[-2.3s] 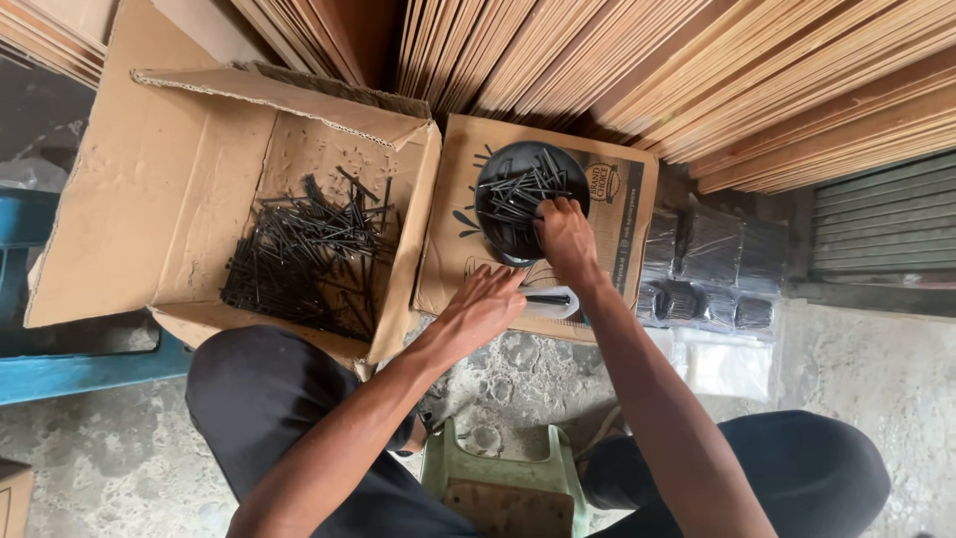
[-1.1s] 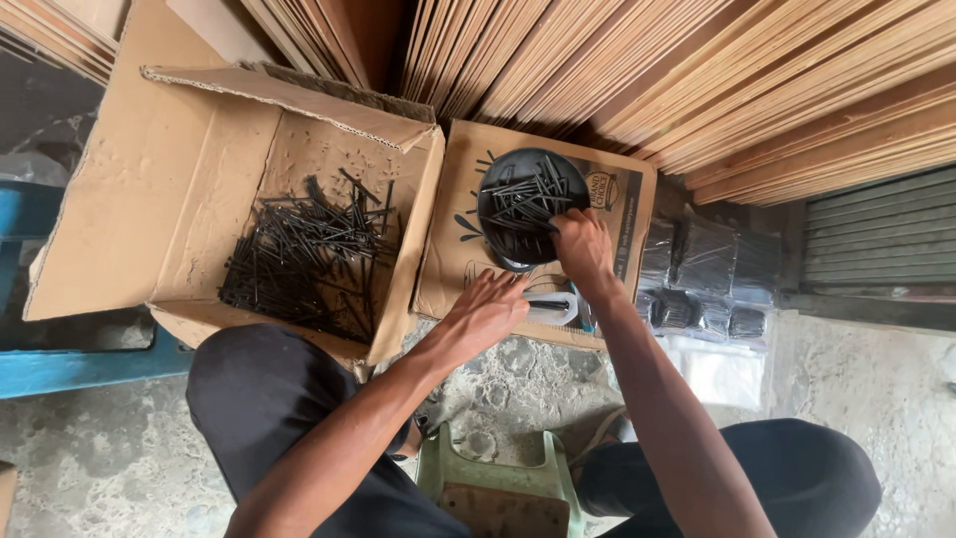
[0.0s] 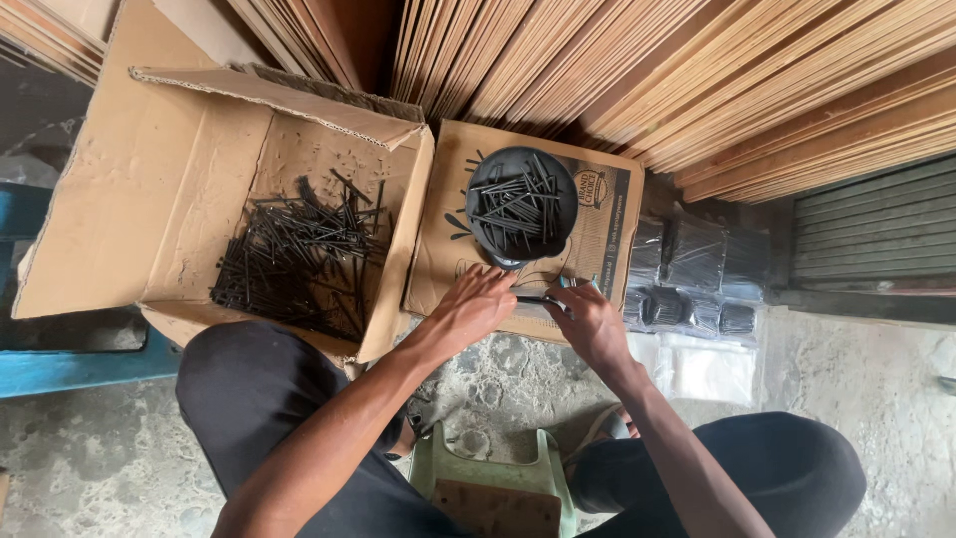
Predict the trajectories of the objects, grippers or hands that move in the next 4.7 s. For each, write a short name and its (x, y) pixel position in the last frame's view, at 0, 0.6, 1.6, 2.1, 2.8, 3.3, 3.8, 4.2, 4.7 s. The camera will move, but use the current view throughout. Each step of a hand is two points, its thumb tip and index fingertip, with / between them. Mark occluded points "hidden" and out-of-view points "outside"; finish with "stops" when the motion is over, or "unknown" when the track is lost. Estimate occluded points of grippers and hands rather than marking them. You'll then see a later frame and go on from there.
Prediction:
right hand: (548, 307)/(545, 293) (545, 312)/(542, 307) (544, 308)/(535, 303) (545, 307)/(540, 306) (540, 324)/(533, 307) (550, 319)/(542, 316) (556, 320)/(547, 308) (550, 316)/(550, 317) (516, 240)/(511, 226)

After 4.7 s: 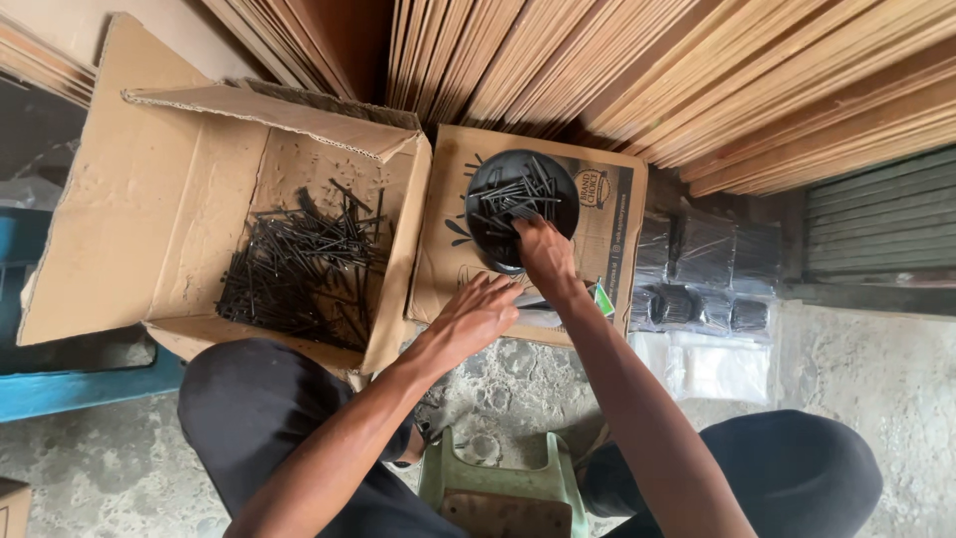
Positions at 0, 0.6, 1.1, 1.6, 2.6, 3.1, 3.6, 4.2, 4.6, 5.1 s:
bunch of black sticks: (521, 218) (539, 220) (564, 212) (534, 216) (583, 282) (533, 306) (529, 303) (528, 306) hidden hidden
left hand: (512, 311)/(518, 300) (508, 307)/(508, 303) (507, 312)/(500, 317) (508, 310)/(506, 311) (505, 307)/(496, 314) (507, 316)/(501, 323) (503, 309)/(505, 314) (510, 309)/(497, 314) (506, 308)/(504, 314) (497, 307)/(514, 305)
right hand: (519, 244)/(512, 230) (524, 226)/(527, 215) (547, 214)/(555, 211) (532, 232)/(530, 230) (563, 288)/(565, 282) (543, 311)/(541, 310) (545, 311)/(541, 308) (552, 316)/(539, 311) (537, 314)/(536, 311) (554, 321)/(551, 322)

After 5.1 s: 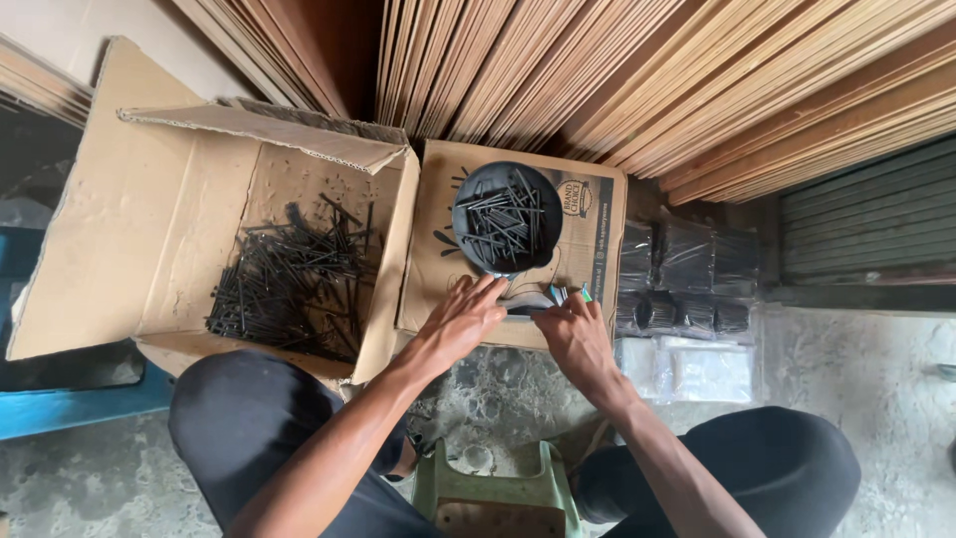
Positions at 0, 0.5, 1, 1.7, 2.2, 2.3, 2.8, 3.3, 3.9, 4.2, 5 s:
bunch of black sticks: hidden hidden (504, 221) (549, 250) (558, 293) (554, 295) (523, 310) (514, 313) (514, 310) hidden hidden
left hand: (485, 312)/(501, 310) (498, 315)/(504, 304) (496, 320)/(490, 326) (489, 317)/(484, 324) stops
right hand: (541, 325)/(538, 326) (510, 245)/(512, 238) (498, 234)/(496, 235) (533, 260)/(534, 248) (537, 308)/(543, 299) (537, 308)/(541, 299) (536, 320)/(526, 317) (530, 319)/(519, 317) (524, 318)/(519, 316) (521, 339)/(525, 325) (533, 224)/(521, 196)

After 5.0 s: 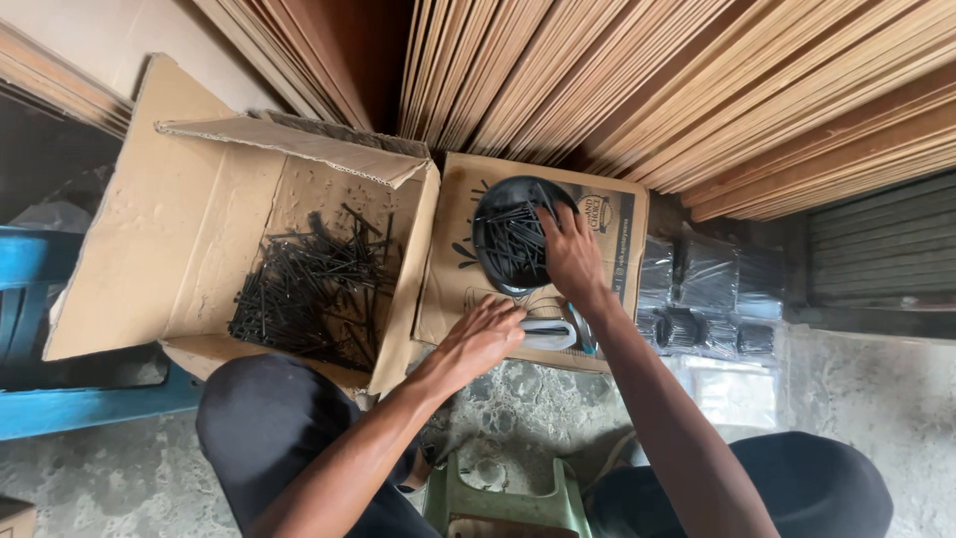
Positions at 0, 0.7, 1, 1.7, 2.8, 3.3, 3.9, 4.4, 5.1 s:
bunch of black sticks: hidden (557, 241) (553, 248) (530, 249) (562, 233) (578, 302) (534, 328) stops
right hand: (552, 239)/(540, 211) (555, 249)/(546, 244) (560, 251)/(550, 252) (539, 261)/(525, 262) (544, 238)/(547, 232) (565, 311)/(563, 308) (539, 337)/(537, 329) stops

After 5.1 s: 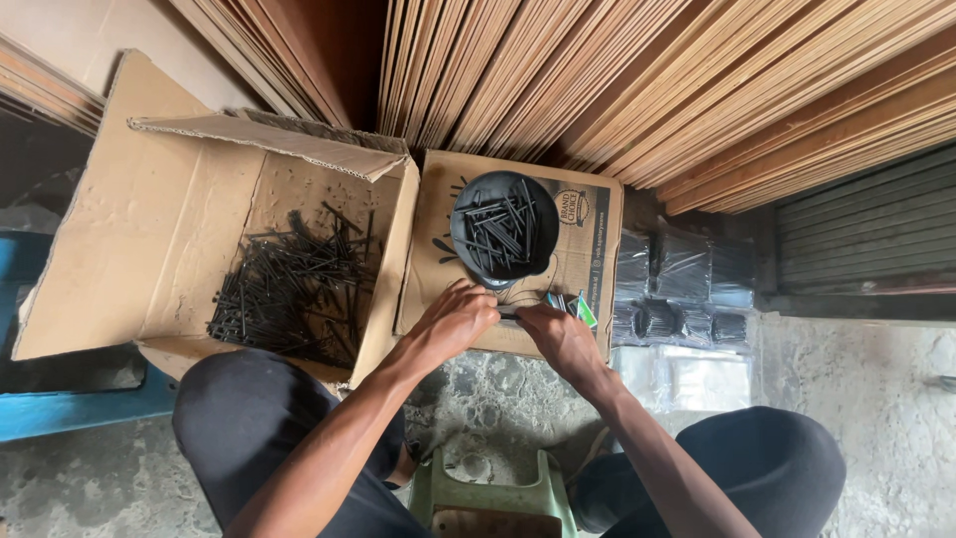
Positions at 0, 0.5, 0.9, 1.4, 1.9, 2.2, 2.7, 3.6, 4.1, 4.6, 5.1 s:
left hand: (482, 317)/(479, 328) (483, 326)/(503, 284) (505, 295)/(497, 282) (494, 303)/(498, 297) (495, 315)/(497, 322) (497, 311)/(501, 318) (497, 303)/(499, 302) (492, 314)/(503, 304) (494, 312)/(503, 310) (492, 307)/(507, 297) (506, 319)/(502, 287)
right hand: (523, 323)/(513, 319) (527, 322)/(521, 319) (526, 312)/(518, 308) (535, 312)/(523, 308) (539, 327)/(522, 327) (540, 326)/(529, 329) (537, 322)/(532, 324) (531, 316)/(530, 313) (538, 312)/(533, 309) (530, 318)/(541, 316) (536, 322)/(539, 306)

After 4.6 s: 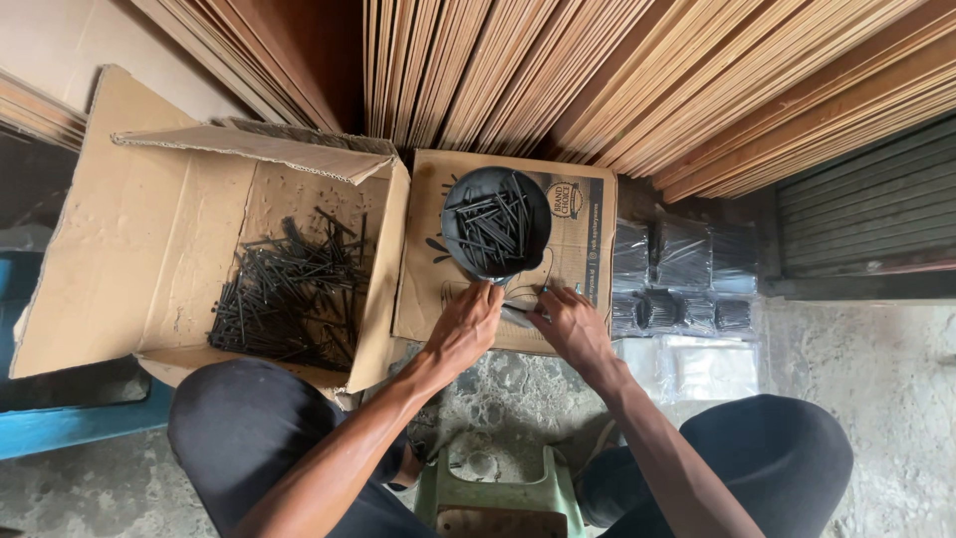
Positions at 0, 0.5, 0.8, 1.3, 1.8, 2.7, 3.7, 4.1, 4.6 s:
left hand: (482, 304)/(497, 293) (498, 315)/(493, 283) (484, 317)/(495, 302) (487, 321)/(486, 304) (491, 319)/(490, 319) (490, 312)/(489, 301) (490, 315)/(491, 307) (471, 312)/(503, 315) (471, 325)/(483, 319)
right hand: (523, 313)/(534, 310) (530, 316)/(531, 300) (528, 314)/(536, 296) (540, 322)/(540, 321) (534, 327)/(553, 323) (546, 323)/(552, 320) (545, 322)/(544, 312) (547, 323)/(547, 311) (535, 321)/(544, 317)

